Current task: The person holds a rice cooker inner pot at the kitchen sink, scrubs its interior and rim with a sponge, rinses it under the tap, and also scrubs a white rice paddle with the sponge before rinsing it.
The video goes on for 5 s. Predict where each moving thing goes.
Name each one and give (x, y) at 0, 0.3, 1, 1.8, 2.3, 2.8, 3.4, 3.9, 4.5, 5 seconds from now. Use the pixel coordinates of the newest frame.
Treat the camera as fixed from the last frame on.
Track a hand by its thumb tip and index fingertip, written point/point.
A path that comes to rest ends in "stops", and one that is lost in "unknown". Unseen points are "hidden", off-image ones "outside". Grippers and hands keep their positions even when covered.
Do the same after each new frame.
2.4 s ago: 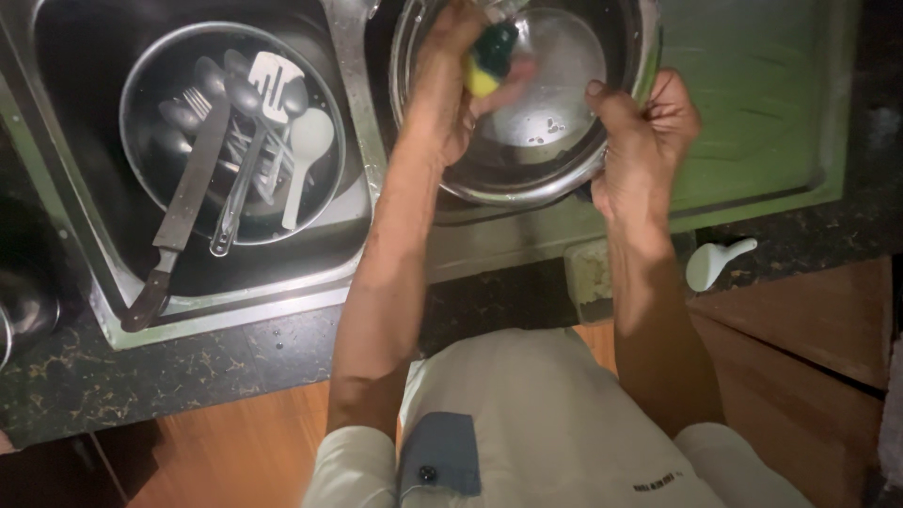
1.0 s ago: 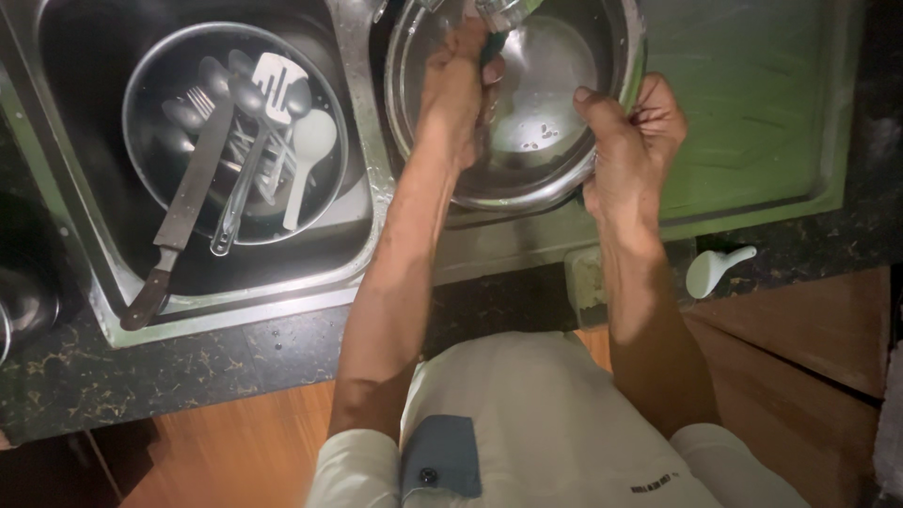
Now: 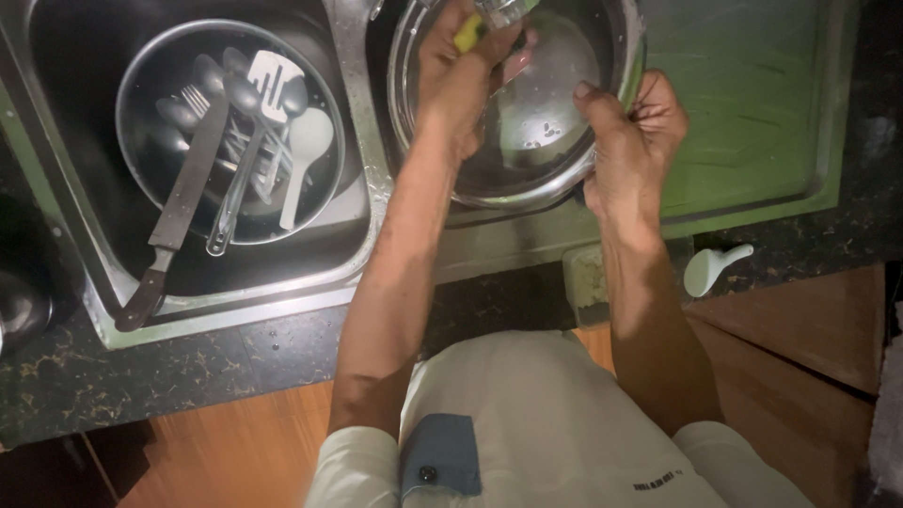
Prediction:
steel rice cooker inner pot: (515, 80) (512, 83) (493, 90) (430, 131) (406, 134) (496, 131) (556, 89) (501, 85) (518, 114) (538, 96)
yellow and green sponge: (471, 32) hidden hidden (299, 177) (281, 200) (379, 192) (365, 140) (350, 86) (372, 111) (369, 65)
left hand: (499, 29)/(496, 7) outside/(496, 31) (489, 91)/(497, 46) (333, 160)/(319, 151) (303, 173)/(304, 169) (371, 132)/(359, 115) (427, 86)/(417, 39) (383, 70)/(376, 40) (355, 57)/(365, 43) (387, 24)/(366, 22)
right hand: (591, 93)/(605, 101) (588, 93)/(603, 105) (576, 112)/(596, 106) (525, 108)/(522, 75) (484, 24)/(486, 59) (599, 51)/(594, 52) (656, 72)/(671, 80) (599, 71)/(607, 69) (611, 123)/(612, 96) (623, 124)/(623, 103)

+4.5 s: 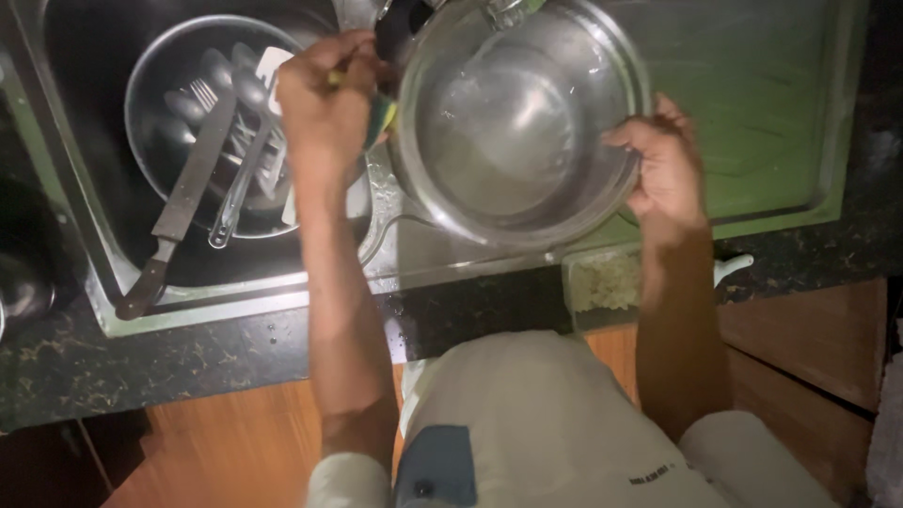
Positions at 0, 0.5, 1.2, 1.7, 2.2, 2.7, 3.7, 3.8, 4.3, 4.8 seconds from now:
steel rice cooker inner pot: (522, 120) (542, 103) (542, 138) (596, 163) (575, 180) (551, 190) (572, 183) (572, 182) (561, 124) (547, 96)
yellow and green sponge: (378, 113) (377, 75) (367, 138) (360, 180) (429, 203) (446, 212) (442, 206) (426, 202) (364, 83) hidden
left hand: (363, 60)/(374, 47) (396, 29)/(376, 27) outside (371, 159)/(362, 171) (440, 240)/(434, 202) (448, 247)/(439, 209) (446, 237)/(442, 208) (443, 214)/(445, 202) (374, 76)/(343, 14) (393, 50)/(386, 4)
right hand: (614, 132)/(615, 105) (625, 133)/(626, 112) (637, 162)/(643, 136) (709, 181)/(719, 152) (667, 194)/(674, 183) (627, 218)/(627, 239) (654, 214)/(659, 252) (670, 218)/(687, 259) (675, 138)/(667, 153) (677, 100)/(651, 111)

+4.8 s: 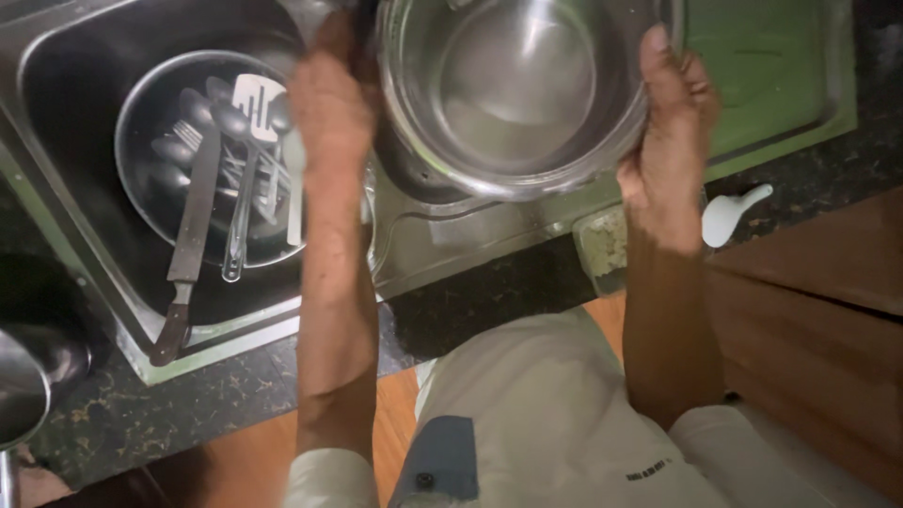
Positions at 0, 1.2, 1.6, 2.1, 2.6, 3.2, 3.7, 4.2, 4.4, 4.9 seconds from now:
steel rice cooker inner pot: (525, 63) (529, 40) (517, 45) (511, 48) (487, 63) (443, 78) (440, 68) (459, 65) (463, 63) (462, 72)
yellow and green sponge: hidden (472, 34) (479, 48) (489, 67) (489, 97) (489, 97) (489, 97) (487, 89) (481, 56) (467, 9)
left hand: (361, 50)/(344, 5) outside (479, 13)/outside (482, 5)/outside (425, 148)/(366, 121) (416, 171)/(398, 149) (416, 164)/(397, 147) (425, 155)/(412, 143) (427, 154)/(414, 142) (427, 161)/(405, 145)
right hand: (662, 39)/(636, 56) (641, 23)/(639, 38) (625, 25)/(625, 32) (618, 29)/(621, 36) (584, 37)/(591, 22) (448, 29)/(443, 7) outside (475, 113)/(464, 53) (437, 53)/(455, 30) outside/(438, 1)

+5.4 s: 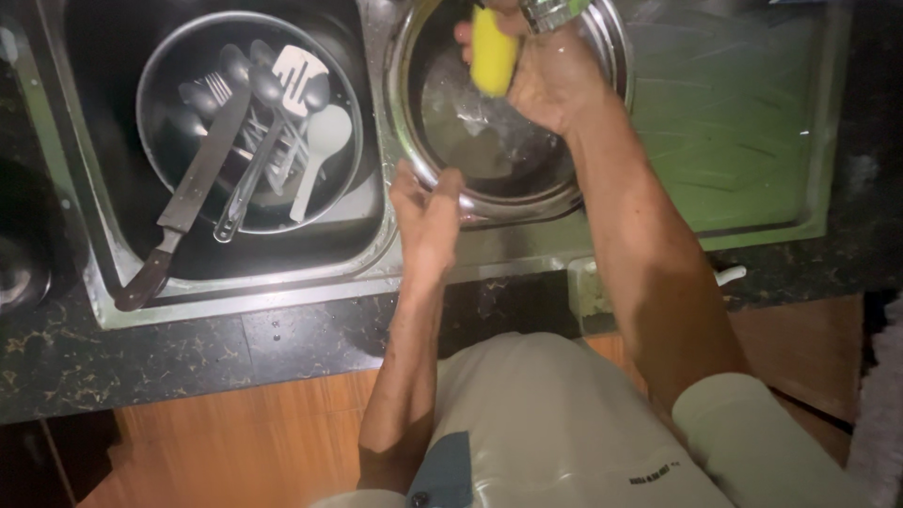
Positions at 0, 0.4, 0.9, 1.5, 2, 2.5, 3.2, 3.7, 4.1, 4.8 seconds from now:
steel rice cooker inner pot: (508, 99) (526, 99) (530, 102) (528, 109) (523, 106) (528, 102) (521, 102) (510, 93) (528, 105) (556, 135)
yellow and green sponge: (494, 51) hidden hidden hidden hidden (488, 156) (526, 144) (564, 183) stops
left hand: (453, 171)/(426, 151) (468, 177)/(457, 157) (466, 179)/(447, 157) (463, 179)/(454, 157) (460, 176)/(450, 155) (464, 174)/(452, 159) (458, 176)/(411, 155) (454, 165)/(439, 141) (439, 161)/(430, 138) (432, 84)/(432, 48)
right hand: outside/(490, 10) (485, 10)/(488, 22) outside/(502, 53) (512, 51)/(514, 61) (497, 42)/(509, 42) (510, 176)/(475, 140) (543, 154)/(536, 119) (601, 105)/(653, 52) (617, 122)/(627, 90) (659, 119)/(647, 123)

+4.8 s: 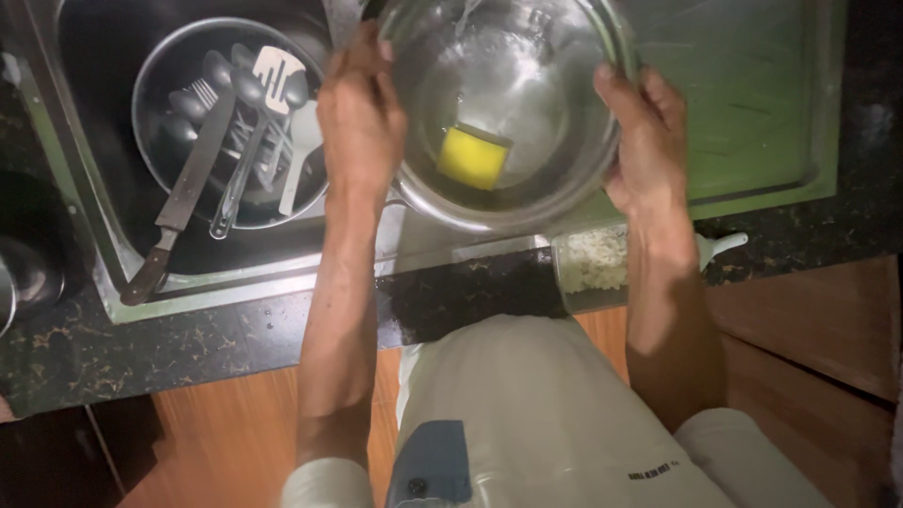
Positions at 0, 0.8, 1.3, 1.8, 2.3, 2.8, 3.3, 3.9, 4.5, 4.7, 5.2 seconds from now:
steel rice cooker inner pot: (505, 102) (557, 96) (537, 97) (514, 109) (493, 100) (498, 79) (481, 96) (503, 87) (497, 88) (488, 89) (470, 85)
yellow and green sponge: (474, 157) (474, 157) (474, 157) (474, 157) (474, 157) (525, 71) (562, 9) (429, 74) (458, 60) (465, 21) (472, 93)
left hand: (377, 62)/(374, 26) (457, 11)/(439, 24) (457, 11)/(443, 7) (429, 19)/outside (449, 21)/outside (461, 110)/(448, 75) (503, 45)/(550, 10) (400, 112)/(409, 50) (465, 83)/(434, 29) (490, 24)/outside outside
right hand: (606, 75)/(596, 81) (651, 110)/(660, 103) (627, 117)/(637, 103) (602, 118)/(612, 108) (584, 117)/(597, 102) (587, 103)/(600, 89) (568, 116)/(575, 95) (588, 115)/(602, 96) (586, 113)/(601, 99) (577, 110)/(587, 91) (559, 108)/(566, 75)

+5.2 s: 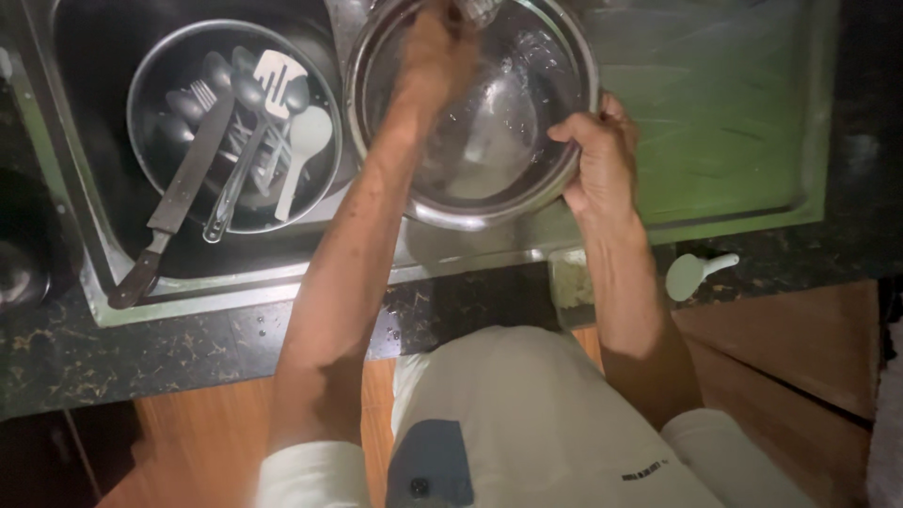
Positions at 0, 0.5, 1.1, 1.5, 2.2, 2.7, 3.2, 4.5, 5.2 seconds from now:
steel rice cooker inner pot: (474, 103) (467, 105) (406, 122) (502, 114) (515, 117) (557, 168) (734, 259) outside outside
yellow and green sponge: (472, 106) (475, 150) (475, 150) (475, 150) (475, 150) (475, 150) (475, 150) (475, 150) (890, 225)
chrome tap handle: hidden hidden hidden (341, 18) outside outside hidden hidden hidden
left hand: (471, 7)/outside (378, 90)/(337, 37) (288, 121)/(265, 70) (337, 46)/(364, 53) outside/(343, 3) (457, 119)/(461, 131) (650, 227)/(626, 231) outside/(902, 246) outside
right hand: (562, 129)/(569, 97) (555, 127)/(563, 98) (514, 81)/(499, 110) (592, 146)/(599, 122) (592, 175)/(602, 144) (651, 192)/(639, 186) (862, 275)/(821, 262) outside (891, 246)/(898, 213)

